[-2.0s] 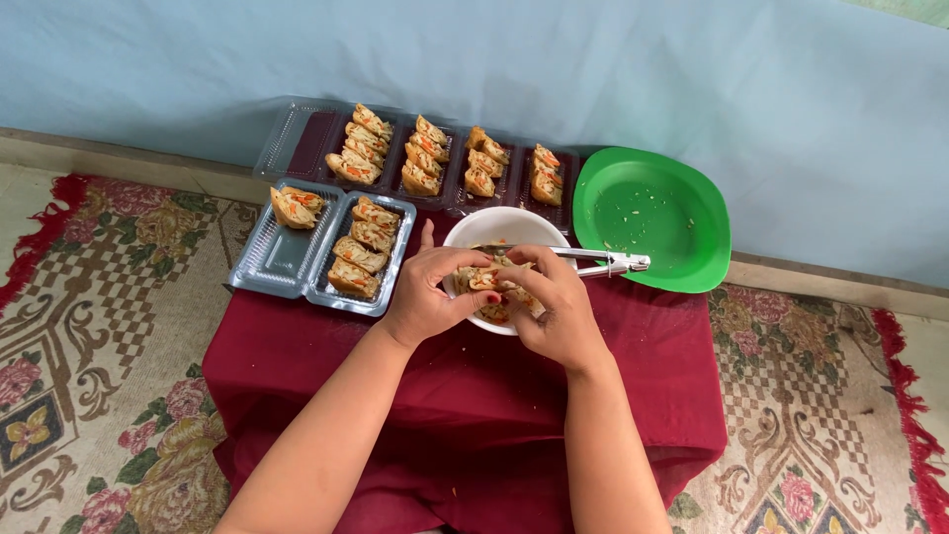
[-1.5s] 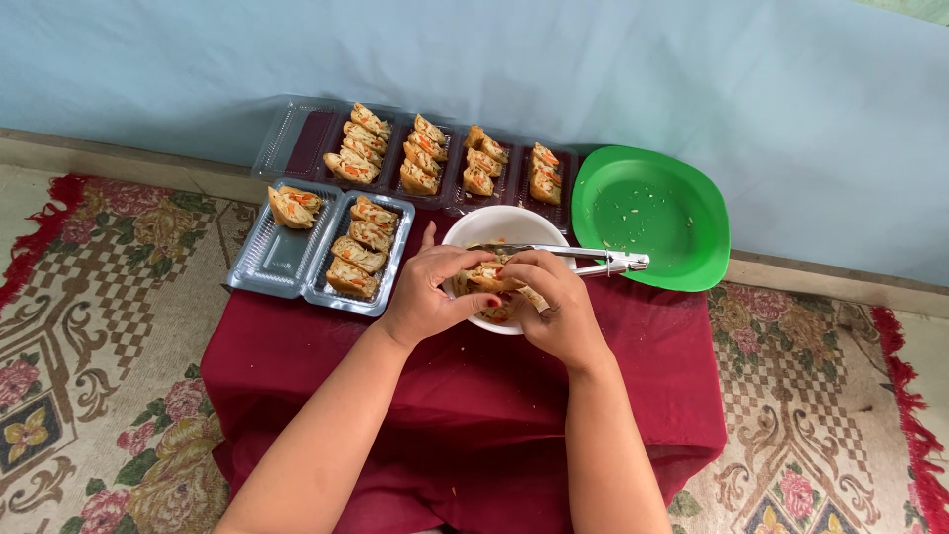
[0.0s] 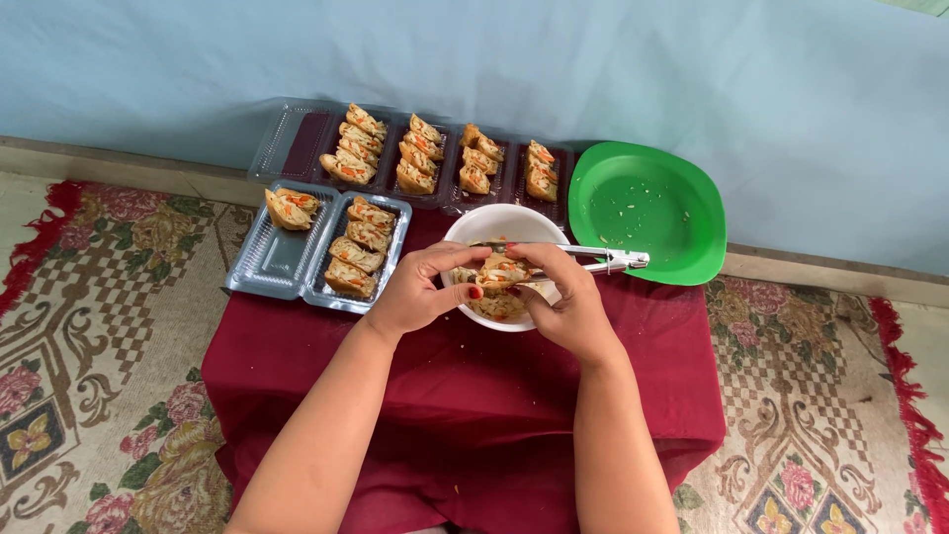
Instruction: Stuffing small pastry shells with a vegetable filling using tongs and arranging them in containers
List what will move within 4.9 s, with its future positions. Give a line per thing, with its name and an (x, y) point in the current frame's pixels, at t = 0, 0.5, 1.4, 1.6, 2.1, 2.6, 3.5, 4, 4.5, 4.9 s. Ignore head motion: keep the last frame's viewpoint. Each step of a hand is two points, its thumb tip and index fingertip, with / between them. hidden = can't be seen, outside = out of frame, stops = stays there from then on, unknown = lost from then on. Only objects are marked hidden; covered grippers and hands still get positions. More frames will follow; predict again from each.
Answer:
metal tongs: (578, 257) (578, 257) (555, 271) (556, 268) (564, 281) (589, 284) (601, 252) (606, 253) (610, 274) (576, 285)
stuffed pastry shell: (500, 273) (490, 274) (471, 249) stops
left hand: (487, 292)/(486, 253) (488, 306)/(478, 262) (481, 282)/(458, 252) (478, 278)/(452, 250) (473, 274)/(450, 247) (472, 271)/(447, 244) (483, 277)/(459, 248) (482, 276)/(459, 242) (481, 273)/(465, 249) (477, 269)/(464, 244)
right hand: (515, 285)/(508, 252) (509, 283)/(490, 245) (541, 294)/(539, 255) (550, 290)/(544, 256) (547, 305)/(541, 274) (582, 300)/(565, 271) (589, 267)/(566, 238) (601, 276)/(577, 237) (595, 295)/(575, 256) (561, 306)/(547, 275)

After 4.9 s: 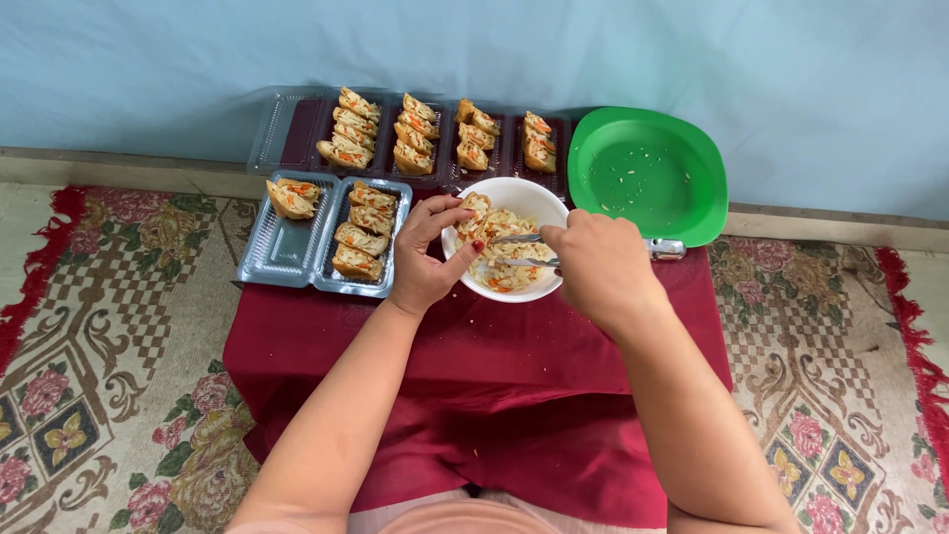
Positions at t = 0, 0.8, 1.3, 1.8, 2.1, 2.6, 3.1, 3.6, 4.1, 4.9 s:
metal tongs: (581, 249) (625, 247) (590, 241) (573, 231) (605, 239) (567, 239) (600, 238) (575, 234) (587, 228) (592, 233)
left hand: (482, 241)/(469, 217) (481, 240)/(470, 215) (479, 239)/(469, 214) (478, 237)/(467, 211) (478, 237)/(466, 212) (478, 237)/(466, 212) (478, 237)/(464, 205) (482, 242)/(462, 203) (482, 241)/(458, 200) (482, 239)/(464, 206)
right hand: (567, 271)/(551, 242) (611, 265)/(592, 220) (581, 254)/(557, 223) (555, 232)/(541, 227) (601, 245)/(580, 221) (550, 237)/(542, 232) (581, 246)/(563, 222) (559, 247)/(538, 213) (575, 244)/(557, 202) (575, 245)/(551, 210)

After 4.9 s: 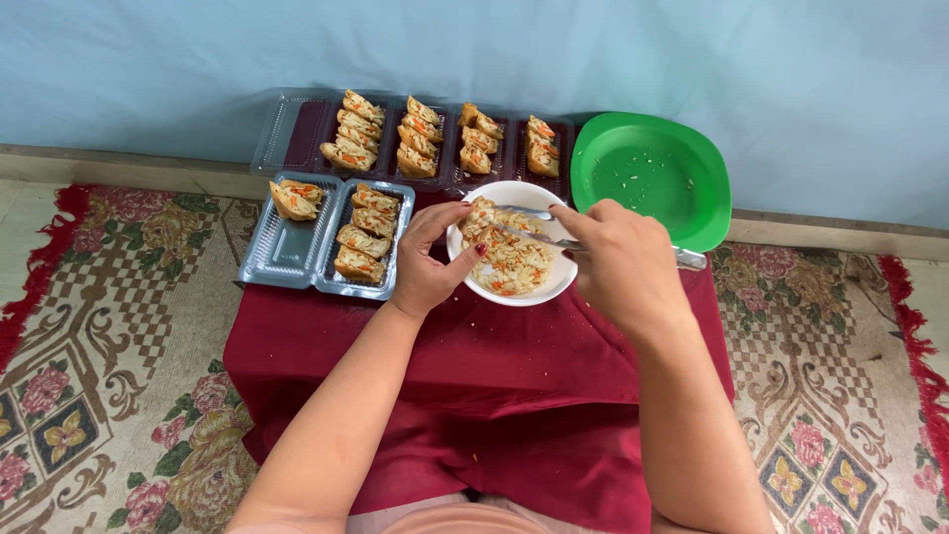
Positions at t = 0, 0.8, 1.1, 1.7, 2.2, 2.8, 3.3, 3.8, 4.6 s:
metal tongs: (596, 239) (601, 242) (565, 231) (526, 213) (526, 216) (544, 225) (569, 223) (588, 242) (565, 245)
stuffed pastry shell: (477, 221) (478, 223) (481, 221) (487, 236) (490, 244) (482, 229) (478, 226) (474, 222) (473, 220)
left hand: (485, 243)/(468, 210) (484, 240)/(472, 214) (486, 244)/(472, 212) (498, 257)/(485, 224) (503, 269)/(490, 231) (492, 253)/(473, 219) (488, 248)/(469, 219) (483, 243)/(463, 215) (482, 241)/(462, 212)
right hand: (579, 250)/(555, 215) (584, 250)/(568, 209) (564, 233)/(554, 206) (507, 241)/(511, 231) (507, 242)/(511, 238) (534, 204)/(529, 235) (543, 231)/(562, 180) (563, 250)/(567, 213) (553, 257)/(544, 236)

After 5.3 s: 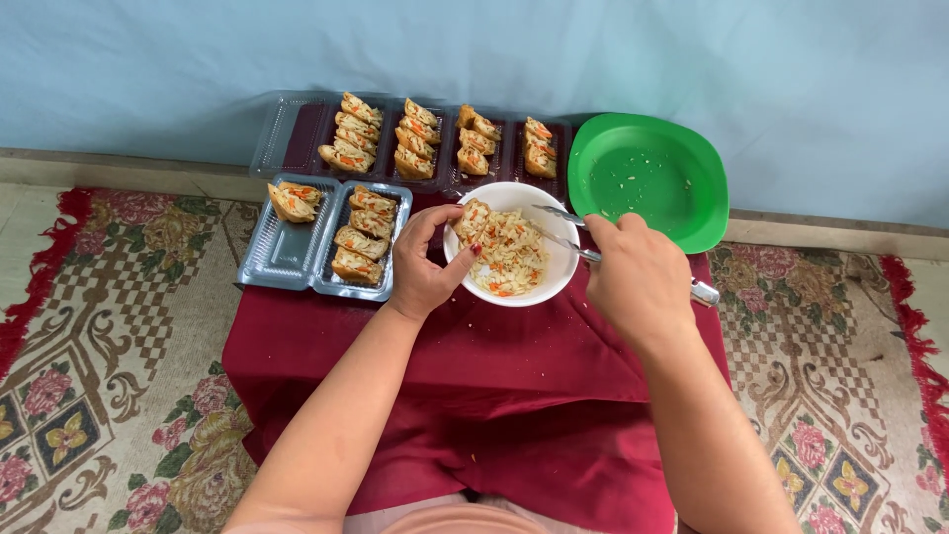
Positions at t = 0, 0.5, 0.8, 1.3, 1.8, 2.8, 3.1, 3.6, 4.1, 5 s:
metal tongs: (620, 261) (561, 243) (560, 247) (573, 251) (564, 249) (568, 273) (589, 267) (583, 238) (582, 239) (563, 246)
right hand: (601, 267)/(593, 226) (535, 238)/(532, 236) (548, 244)/(540, 235) (561, 249)/(546, 226) (559, 262)/(537, 222) (561, 285)/(548, 270) (587, 276)/(567, 258) (578, 241)/(557, 217) (584, 245)/(563, 211) (493, 241)/(486, 203)

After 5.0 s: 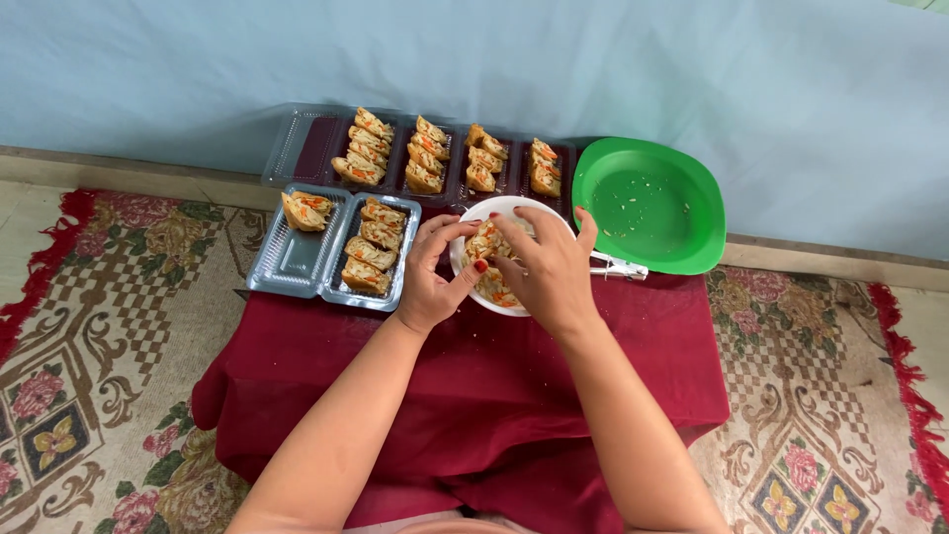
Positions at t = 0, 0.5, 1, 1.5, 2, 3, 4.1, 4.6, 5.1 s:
stuffed pastry shell: (483, 243) (486, 242) (487, 246) (490, 250) (494, 246) (521, 235) (529, 231) (503, 211) (500, 221)
left hand: (487, 259)/(474, 229) (491, 261)/(476, 233) (490, 264)/(481, 239) (496, 267)/(484, 246) (489, 254)/(482, 235) (492, 232)/(490, 215) (491, 201)/(502, 202) (499, 222)/(501, 194) (496, 224)/(498, 204)
right hand: (500, 256)/(495, 218) (501, 260)/(499, 211) (499, 260)/(500, 225) (498, 239)/(493, 220) (500, 237)/(498, 223) (531, 232)/(533, 217) (529, 228)/(522, 214) (504, 214)/(504, 191) (511, 217)/(505, 202)

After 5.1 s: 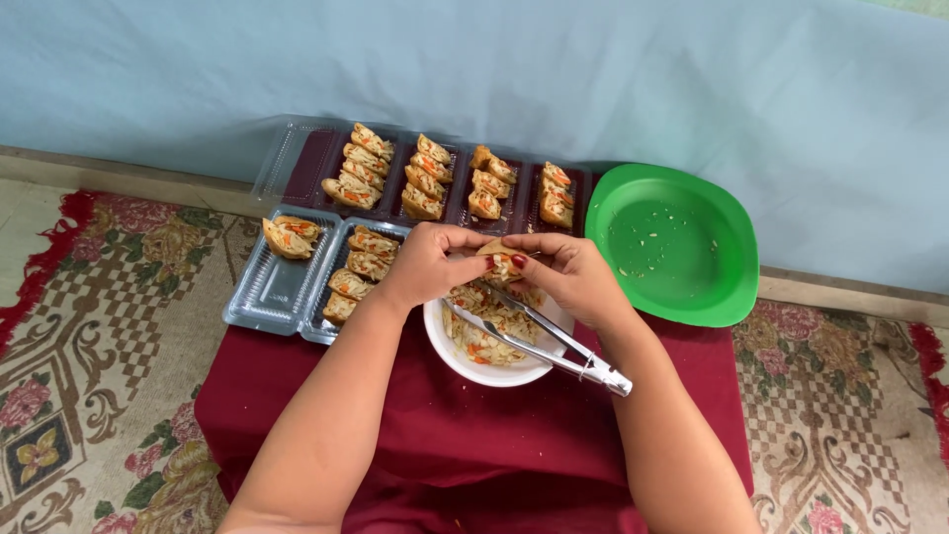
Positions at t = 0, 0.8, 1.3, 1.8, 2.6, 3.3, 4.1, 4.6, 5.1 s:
left hand: (494, 265)/(499, 241) (496, 269)/(501, 250) (500, 274)/(506, 237) (497, 284)/(505, 237) stops
right hand: (512, 258)/(506, 239) (509, 267)/(502, 250) (520, 264)/(518, 243) (508, 278)/(506, 239) (529, 251)/(514, 238) (521, 255)/(514, 243) (522, 255)/(515, 246) (512, 260)/(511, 244) (520, 249)/(508, 248)

